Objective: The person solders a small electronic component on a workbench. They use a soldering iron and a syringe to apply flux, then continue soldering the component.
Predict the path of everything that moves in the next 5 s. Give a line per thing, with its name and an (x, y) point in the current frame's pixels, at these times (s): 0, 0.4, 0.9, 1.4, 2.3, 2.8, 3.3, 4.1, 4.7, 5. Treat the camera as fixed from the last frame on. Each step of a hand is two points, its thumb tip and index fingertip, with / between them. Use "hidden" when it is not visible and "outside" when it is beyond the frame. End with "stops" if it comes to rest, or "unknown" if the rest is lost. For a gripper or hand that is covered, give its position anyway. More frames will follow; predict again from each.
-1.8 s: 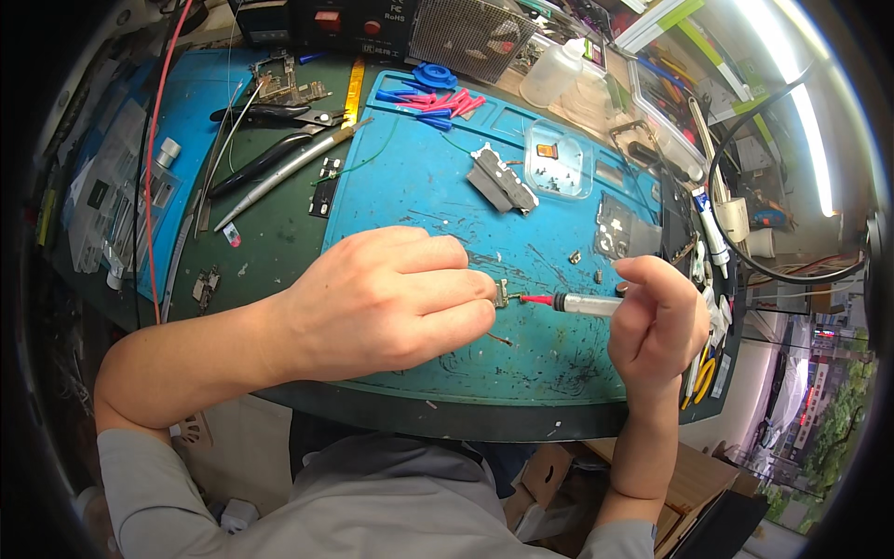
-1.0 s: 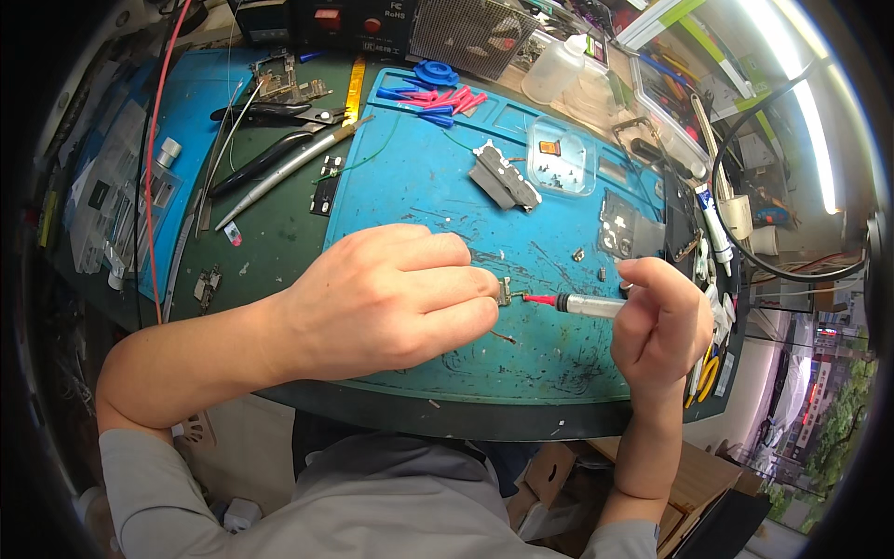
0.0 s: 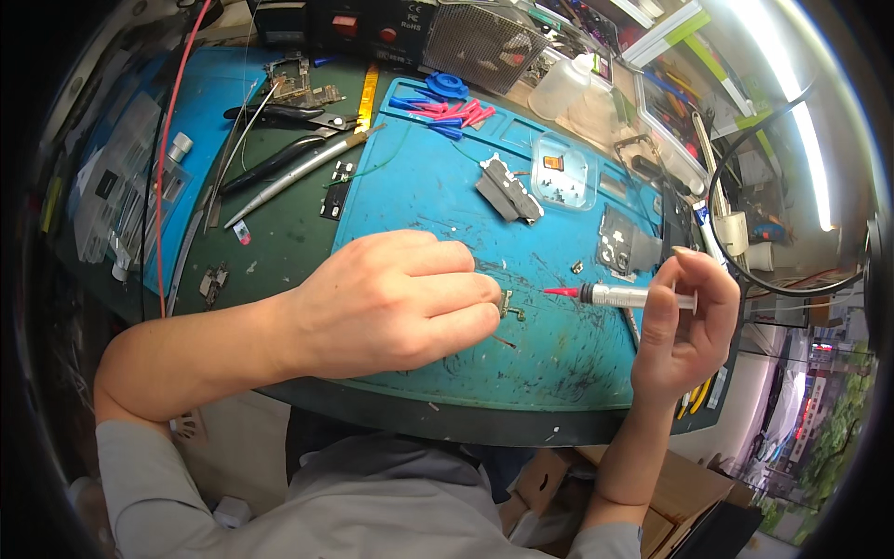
flux syringe with pink tip: (619, 296) (617, 279) (596, 310) (572, 310) (569, 311) (568, 311) (567, 316) (576, 314) (583, 324) (684, 336)
right hand: (658, 289)/(679, 250) (663, 270)/(661, 253) (645, 267)/(652, 231) (635, 277)/(645, 224) (625, 275)/(631, 219) (624, 277)/(634, 221) (622, 282)/(628, 230) (632, 281)/(637, 231) (649, 288)/(655, 238) (751, 328)/(731, 296)

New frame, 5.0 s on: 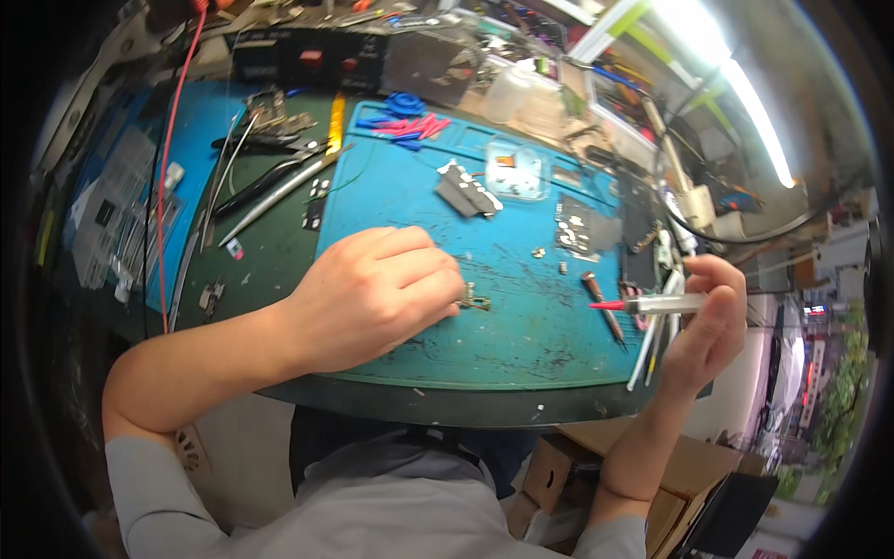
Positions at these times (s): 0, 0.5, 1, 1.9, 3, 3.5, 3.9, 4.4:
flux syringe with pink tip: (652, 305) (684, 314) hidden hidden hidden hidden hidden hidden
yellow and blue soldering iron: hidden hidden hidden hidden (761, 320) (551, 386) (552, 383) (549, 401)
small circuit board component: (471, 299) (471, 302) (471, 302) (471, 302) (471, 302) (485, 294) (491, 287) (483, 288)
left hand: (444, 309)/(443, 295) (443, 287)/(446, 266) (435, 261)/(436, 248) (449, 260)/(445, 247) (437, 275)/(444, 267) (435, 307)/(452, 298) (441, 314)/(460, 303) (436, 318)/(458, 308)
right hand: (717, 287)/(694, 261) (685, 333)/(696, 323) (814, 83)/(798, 62) unknown

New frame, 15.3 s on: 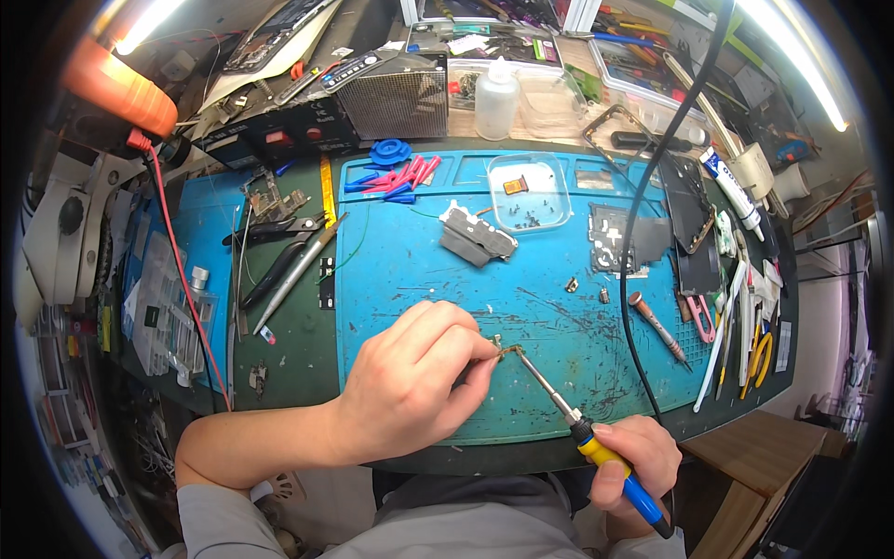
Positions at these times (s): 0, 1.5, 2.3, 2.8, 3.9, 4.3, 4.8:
yellow and blue soldering iron: (585, 436) (584, 436) (583, 435) (610, 439) (612, 423) (594, 433) (586, 435)
small spool of solder wire: (462, 373) (461, 374) (460, 372) (448, 370) (408, 317) (447, 371) (451, 371)
left hand: (476, 360)/(483, 352) (474, 360)/(484, 351) (473, 359)/(481, 352) (475, 352)/(479, 347) (452, 307)/(450, 310) (473, 355)/(475, 350) (475, 355)/(477, 350)
right hand: (589, 458)/(595, 426) (593, 454)/(592, 425) (590, 456)/(592, 425) (620, 462)/(620, 431) (617, 449)/(625, 416) (596, 456)/(605, 426) (589, 459)/(595, 427)

